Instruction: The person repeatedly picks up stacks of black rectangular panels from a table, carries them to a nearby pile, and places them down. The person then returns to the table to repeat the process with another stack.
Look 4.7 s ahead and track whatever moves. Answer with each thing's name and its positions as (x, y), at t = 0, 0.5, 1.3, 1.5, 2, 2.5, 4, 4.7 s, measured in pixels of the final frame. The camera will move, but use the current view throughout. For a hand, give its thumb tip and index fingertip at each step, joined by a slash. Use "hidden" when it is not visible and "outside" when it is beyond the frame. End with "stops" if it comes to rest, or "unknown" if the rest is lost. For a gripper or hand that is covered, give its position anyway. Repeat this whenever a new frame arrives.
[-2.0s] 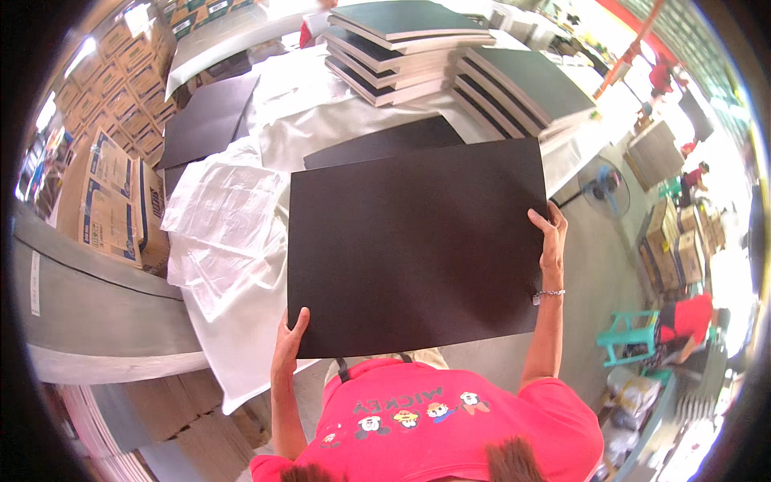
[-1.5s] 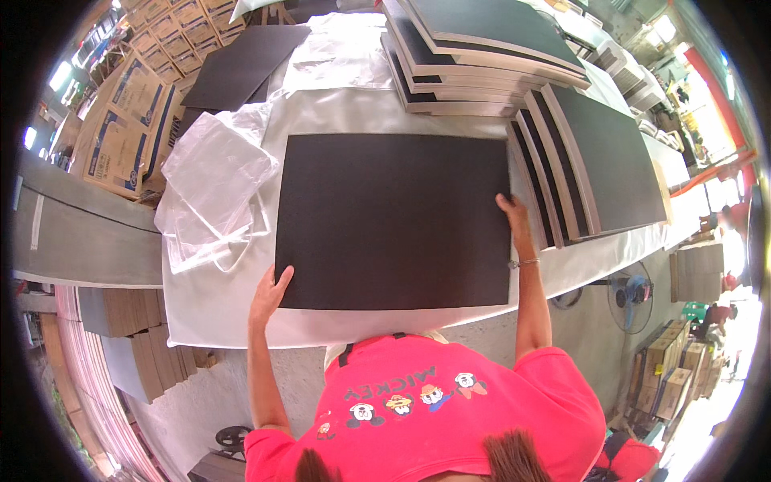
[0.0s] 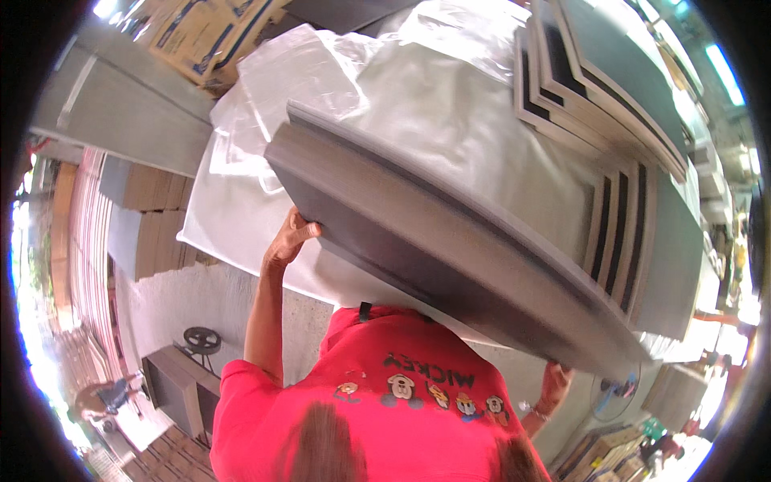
thick stack of black panels: (440, 247) (424, 286) (342, 305) (352, 297) (346, 301) (327, 306) (325, 314) (317, 317)
left hand: (314, 226)/(320, 195) (319, 261)/(323, 211) (349, 356)/(303, 314) (356, 358)/(314, 290) (345, 347)/(306, 294) (336, 364)/(289, 319) (355, 401)/(311, 313) (354, 398)/(310, 317)
right hand: (556, 369)/(571, 342) (615, 332)/(624, 267) (371, 365)/(369, 257) (377, 355)/(377, 252) (374, 361)/(373, 253) unknown

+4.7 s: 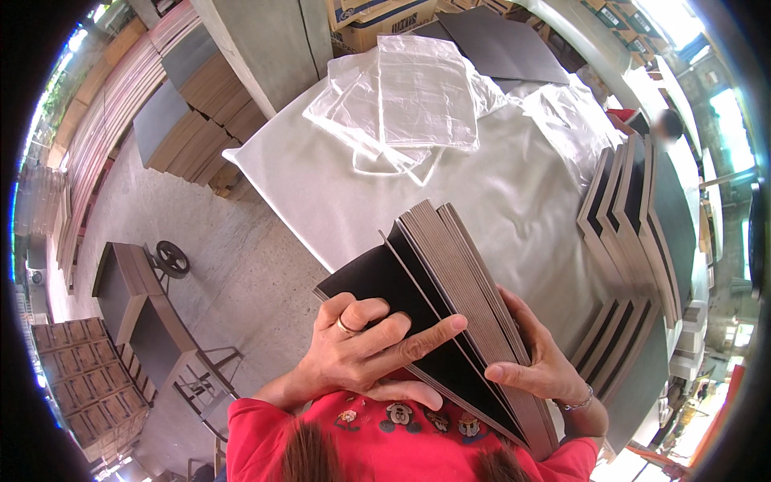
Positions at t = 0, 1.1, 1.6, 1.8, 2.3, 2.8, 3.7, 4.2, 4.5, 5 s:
left hand: (433, 403)/(452, 318) (446, 408)/(469, 321) (447, 406)/(468, 323) (443, 403)/(466, 322) (465, 411)/(484, 317) (450, 422)/(474, 323) (472, 411)/(489, 317) (464, 409)/(488, 309) (459, 409)/(483, 316) (458, 412)/(458, 342)

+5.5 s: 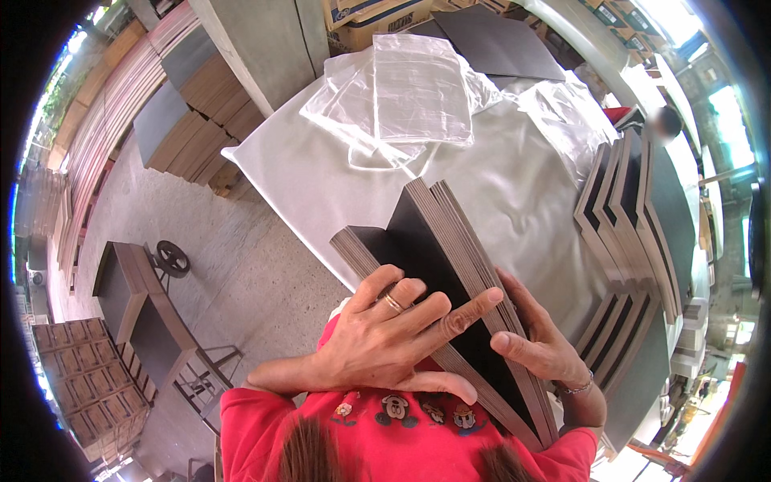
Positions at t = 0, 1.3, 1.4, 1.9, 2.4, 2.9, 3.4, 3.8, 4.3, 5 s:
left hand: (469, 395)/(490, 288) (450, 394)/(469, 304) (448, 392)/(466, 306) (457, 398)/(463, 320) (454, 408)/(477, 299) (447, 406)/(470, 305) (451, 396)/(464, 313) (476, 386)/(492, 286) (460, 389)/(482, 291) (446, 390)/(468, 300)

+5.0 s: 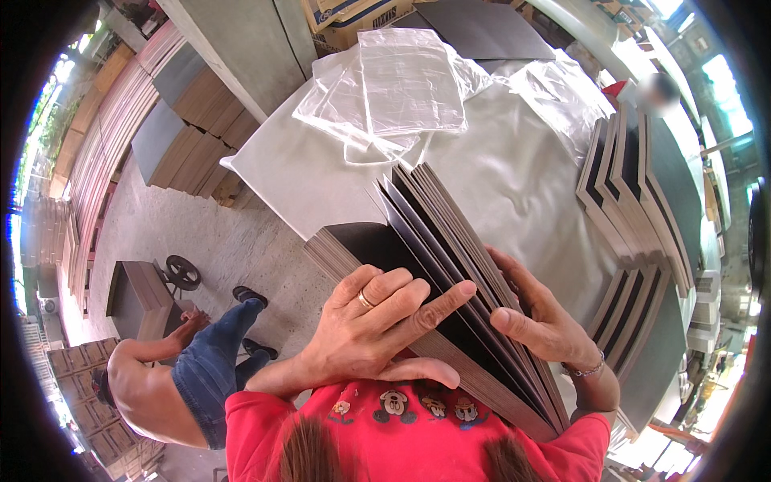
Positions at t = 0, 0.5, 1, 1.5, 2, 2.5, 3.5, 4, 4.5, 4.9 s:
thick stack of black panels: (434, 293) (444, 292) (442, 286) (437, 291) (436, 291) (438, 290) (449, 290) (446, 289) stops
left hand: (450, 377)/(463, 283) (476, 374)/(477, 278) (459, 379)/(474, 277) (449, 383)/(461, 287) (447, 390)/(462, 290) (447, 380)/(460, 292) (449, 366)/(445, 300) (458, 385)/(485, 276) (457, 377)/(474, 279) (453, 378)/(458, 291)

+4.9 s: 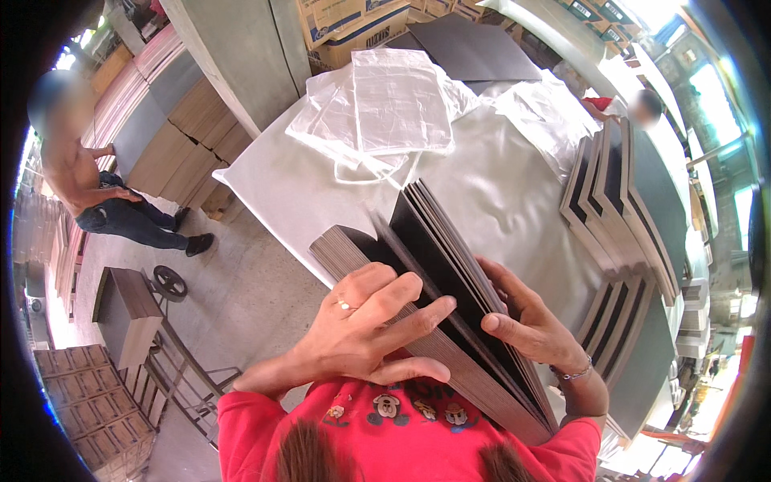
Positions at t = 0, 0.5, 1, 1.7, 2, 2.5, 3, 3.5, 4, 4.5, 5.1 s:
thick stack of black panels: (431, 304) (434, 303) (432, 305) (434, 304) (434, 305) (440, 306) (456, 343) (459, 350) (450, 357) (469, 331) (522, 324)
thin bundle of black panels: hidden hidden hidden hidden hidden hidden (510, 268) (522, 277) stops
left hand: (441, 384)/(445, 300) (455, 385)/(467, 281) (450, 383)/(458, 290) (456, 382)/(470, 283) (454, 381)/(467, 286) (461, 368)/(472, 281) (433, 351)/(447, 292) (350, 242)/(403, 208) (357, 230)/(382, 141) (349, 211)/(353, 194) (380, 210)/(373, 191)
right hand: (485, 319)/(470, 257) (489, 313)/(472, 260) (489, 315)/(474, 257) (490, 313)/(476, 258) (492, 312)/(481, 257) (493, 306)/(485, 248) (543, 217)/(534, 198) (575, 251)/(574, 226) (496, 446)/(510, 440) (498, 417)/(521, 406) (531, 420)/(543, 410)

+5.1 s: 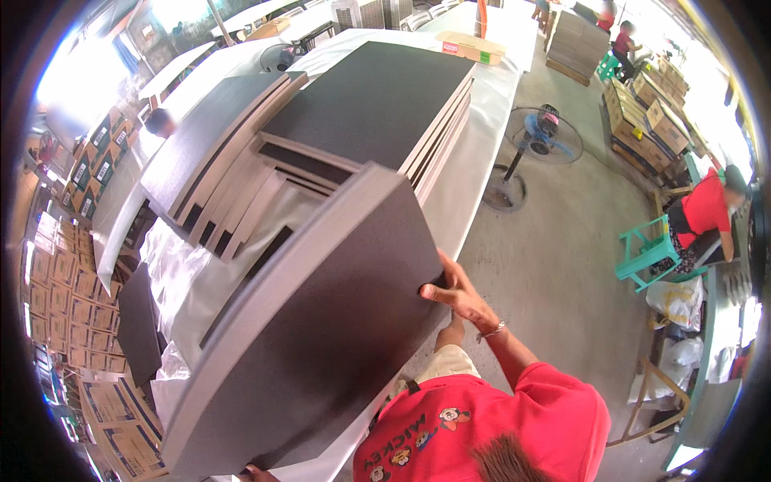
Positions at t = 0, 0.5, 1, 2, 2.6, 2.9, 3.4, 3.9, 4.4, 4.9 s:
thick stack of black panels: (313, 325) (369, 114) (356, 111) (370, 123) (354, 125) stops
thin bundle of black panels: (247, 283) (247, 283) (247, 283) (247, 283) (247, 283) (287, 319) (289, 325) (293, 326) (246, 329) (264, 346)
left hand: (250, 462)/(242, 460) (225, 264)/(220, 279) (250, 155)/(261, 168) (290, 160)/(299, 174) (297, 162)/(304, 172) (264, 235)/(279, 230) (239, 396)/(239, 398) (238, 372)/(227, 380) (205, 418)/(200, 410) (218, 433)/(211, 422)
right hand: (421, 290)/(424, 248) (415, 26)/(413, 33) (379, 48)/(381, 47) (398, 52)/(404, 63) (392, 53)/(403, 56) (377, 26)/(378, 18) (352, 280)/(347, 254) (336, 268)/(347, 247) (335, 270)/(327, 240) (358, 265)/(349, 238)

